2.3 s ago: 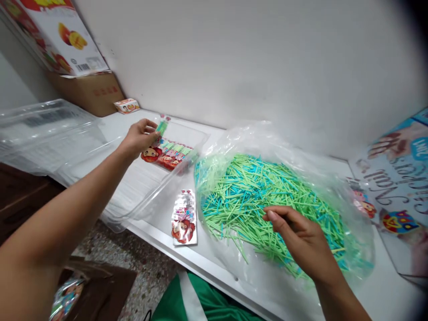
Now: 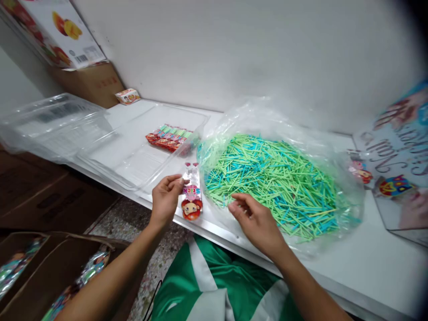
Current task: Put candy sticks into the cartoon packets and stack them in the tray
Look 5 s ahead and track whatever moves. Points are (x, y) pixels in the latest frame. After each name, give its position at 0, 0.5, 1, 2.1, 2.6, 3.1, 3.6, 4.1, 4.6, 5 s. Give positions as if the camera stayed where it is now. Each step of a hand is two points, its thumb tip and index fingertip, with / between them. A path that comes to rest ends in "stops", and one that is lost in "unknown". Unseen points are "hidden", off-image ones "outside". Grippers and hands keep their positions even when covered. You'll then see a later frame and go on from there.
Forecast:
cartoon candy packet: (191, 192) (231, 215) (239, 228) (233, 185) (258, 164) (254, 150) (256, 148) (257, 161) (266, 155) (250, 177)
bunch of green and blue candy sticks: hidden hidden hidden (281, 177) (289, 161) (290, 165) (293, 169) (285, 167) (272, 175) (285, 174)
left hand: (186, 180)/(183, 177) (239, 193)/(241, 197) (253, 201)/(253, 202) (248, 168)/(246, 169) (267, 142)/(267, 142) (260, 130)/(261, 129) (261, 132)/(262, 131) (264, 147)/(263, 149) (280, 142)/(281, 145) (268, 158)/(267, 161)
right hand: (230, 206)/(230, 198) (238, 211)/(241, 221) (248, 221)/(251, 232) (279, 179)/(285, 182) (285, 165)/(291, 173) unknown

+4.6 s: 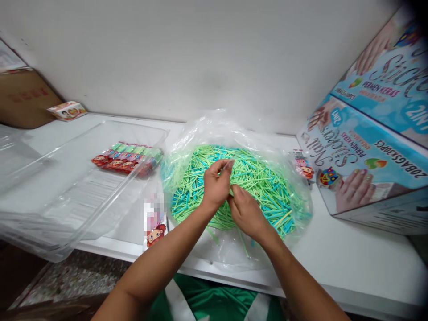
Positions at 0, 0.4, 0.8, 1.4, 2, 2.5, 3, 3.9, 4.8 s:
cartoon candy packet: (226, 170) (212, 199) (214, 242) (213, 227) (220, 238) (209, 276) (216, 276) (223, 278) (225, 283)
bunch of green and blue candy sticks: (233, 191) (242, 191) (234, 200) (233, 219) (228, 228) (228, 231) (224, 221) (229, 225) (231, 231)
left hand: (232, 161)/(234, 161) (221, 181)/(222, 182) (230, 214)/(233, 216) (226, 226)/(223, 228) (225, 240)/(229, 231) (237, 245)/(234, 249) (229, 234)/(229, 238) (231, 235)/(235, 243) (234, 240)/(242, 248)
right hand: (231, 196)/(230, 201) (240, 199)/(244, 205) (234, 208)/(237, 214) (235, 229)/(247, 235) (244, 237)/(223, 217) (233, 233)/(218, 222) (234, 216)/(228, 214) (236, 214)/(233, 219) (235, 222)/(230, 216)

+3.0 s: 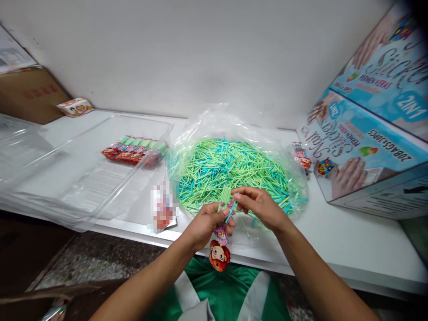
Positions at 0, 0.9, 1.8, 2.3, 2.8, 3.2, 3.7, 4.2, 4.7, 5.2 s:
cartoon candy packet: (221, 239) (226, 241) (228, 244) (227, 246) (228, 248) (220, 219) (211, 204) (187, 178) (115, 137) (120, 146)
bunch of green and blue candy sticks: (227, 200) (232, 203) (233, 208) (234, 212) (234, 215) (220, 194) (211, 200) (190, 172) (120, 131) (125, 140)
left hand: (232, 209)/(231, 215) (234, 210)/(237, 219) (236, 214)/(243, 222) (236, 216)/(244, 223) (235, 216)/(241, 224) (224, 201)/(228, 203) (221, 210)/(218, 188) (189, 181)/(191, 178) (124, 136)/(115, 133) (129, 145)/(122, 137)
right hand: (236, 194)/(231, 195) (238, 192)/(235, 198) (237, 200)/(233, 195) (237, 202)/(236, 200) (234, 200)/(233, 200) (232, 198)/(231, 207) (229, 190)/(226, 193) (221, 176)/(217, 174) (222, 180)/(221, 179) (223, 179)/(223, 178)

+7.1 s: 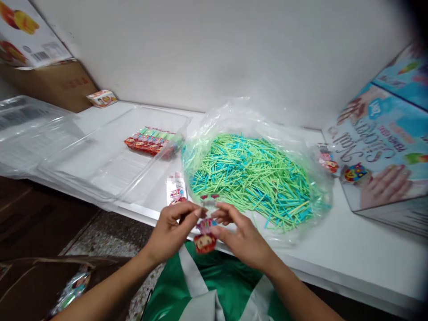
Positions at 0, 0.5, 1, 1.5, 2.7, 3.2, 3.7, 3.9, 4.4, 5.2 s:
cartoon candy packet: (207, 225) (225, 229) (226, 226) (224, 208) (261, 141) (247, 143) (249, 151) (242, 168) (235, 196) (236, 185)
bunch of green candy sticks: hidden hidden (264, 184) (271, 165) (260, 163) (275, 164) (273, 164) (267, 171) (257, 172) (256, 182)
left hand: (196, 208)/(199, 213) (231, 203)/(231, 207) (233, 197)/(235, 204) (231, 183)/(231, 189) (263, 134)/(264, 139) (254, 139)/(256, 142) (255, 144)/(256, 147) (250, 157)/(250, 162) (244, 171)/(243, 177) (246, 184)/(241, 190)
right hand: (219, 224)/(219, 209) (256, 208)/(255, 213) (267, 187)/(268, 190) (270, 174)/(276, 180) (260, 173)/(257, 176) (277, 153)/(272, 159) (265, 165)/(255, 176) (263, 175)/(264, 188) (259, 176)/(259, 187) (259, 190)/(268, 195)

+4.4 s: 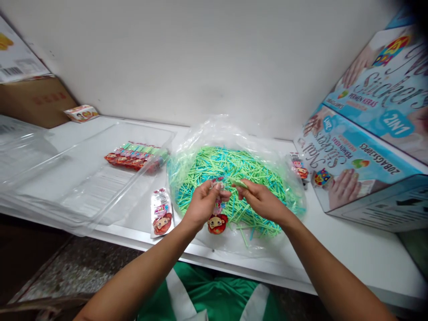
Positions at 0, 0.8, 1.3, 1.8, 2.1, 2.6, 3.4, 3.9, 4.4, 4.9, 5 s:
cartoon candy packet: (217, 209) (219, 197) (223, 201) (226, 207) (223, 208) (221, 212) (217, 243) (222, 241) stops
bunch of green candy sticks: (237, 184) (236, 193) (234, 199) (233, 206) (231, 204) (233, 210) (234, 213) (228, 206) stops
left hand: (224, 184)/(224, 189) (227, 196)/(224, 202) (225, 202)/(225, 204) (222, 208)/(226, 208) (230, 212)/(224, 217) (230, 216)/(224, 217) (241, 216)/(237, 225) (234, 212)/(233, 219) (233, 212)/(232, 222) stops
right hand: (238, 188)/(240, 197) (239, 201)/(247, 205) (238, 207)/(239, 204) (239, 212)/(237, 209) (238, 209)/(231, 199) (237, 216)/(233, 213) (232, 206)/(222, 195) (234, 203)/(231, 205) (235, 205)/(232, 202) (235, 205)/(230, 200) (234, 205)/(230, 205)

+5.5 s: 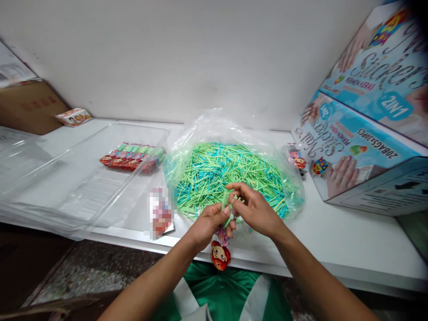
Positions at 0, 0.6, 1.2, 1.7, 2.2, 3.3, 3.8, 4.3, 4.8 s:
cartoon candy packet: (222, 240) (222, 240) (219, 227) (213, 211) (210, 199) (113, 148) (115, 154) stops
cartoon candy packet: (161, 213) (161, 213) (161, 213) (161, 213) (161, 213) (161, 213) (161, 213) (160, 212) (150, 213)
bunch of green candy sticks: (228, 204) (228, 205) (223, 198) (212, 202) (210, 197) (117, 140) hidden hidden hidden
left hand: (232, 208)/(233, 217) (232, 209)/(235, 217) (227, 202)/(229, 210) (215, 203)/(218, 186) (216, 211)/(215, 194) (116, 143)/(102, 136) (107, 136)/(105, 134) (158, 202)/(148, 203) (150, 203)/(141, 203)
right hand: (232, 199)/(227, 193) (232, 201)/(227, 197) (228, 202)/(229, 195) (226, 197)/(224, 202) (226, 188)/(225, 192) (225, 185)/(226, 185) (217, 186)/(218, 187) (218, 206)/(217, 209) (225, 215)/(223, 217)

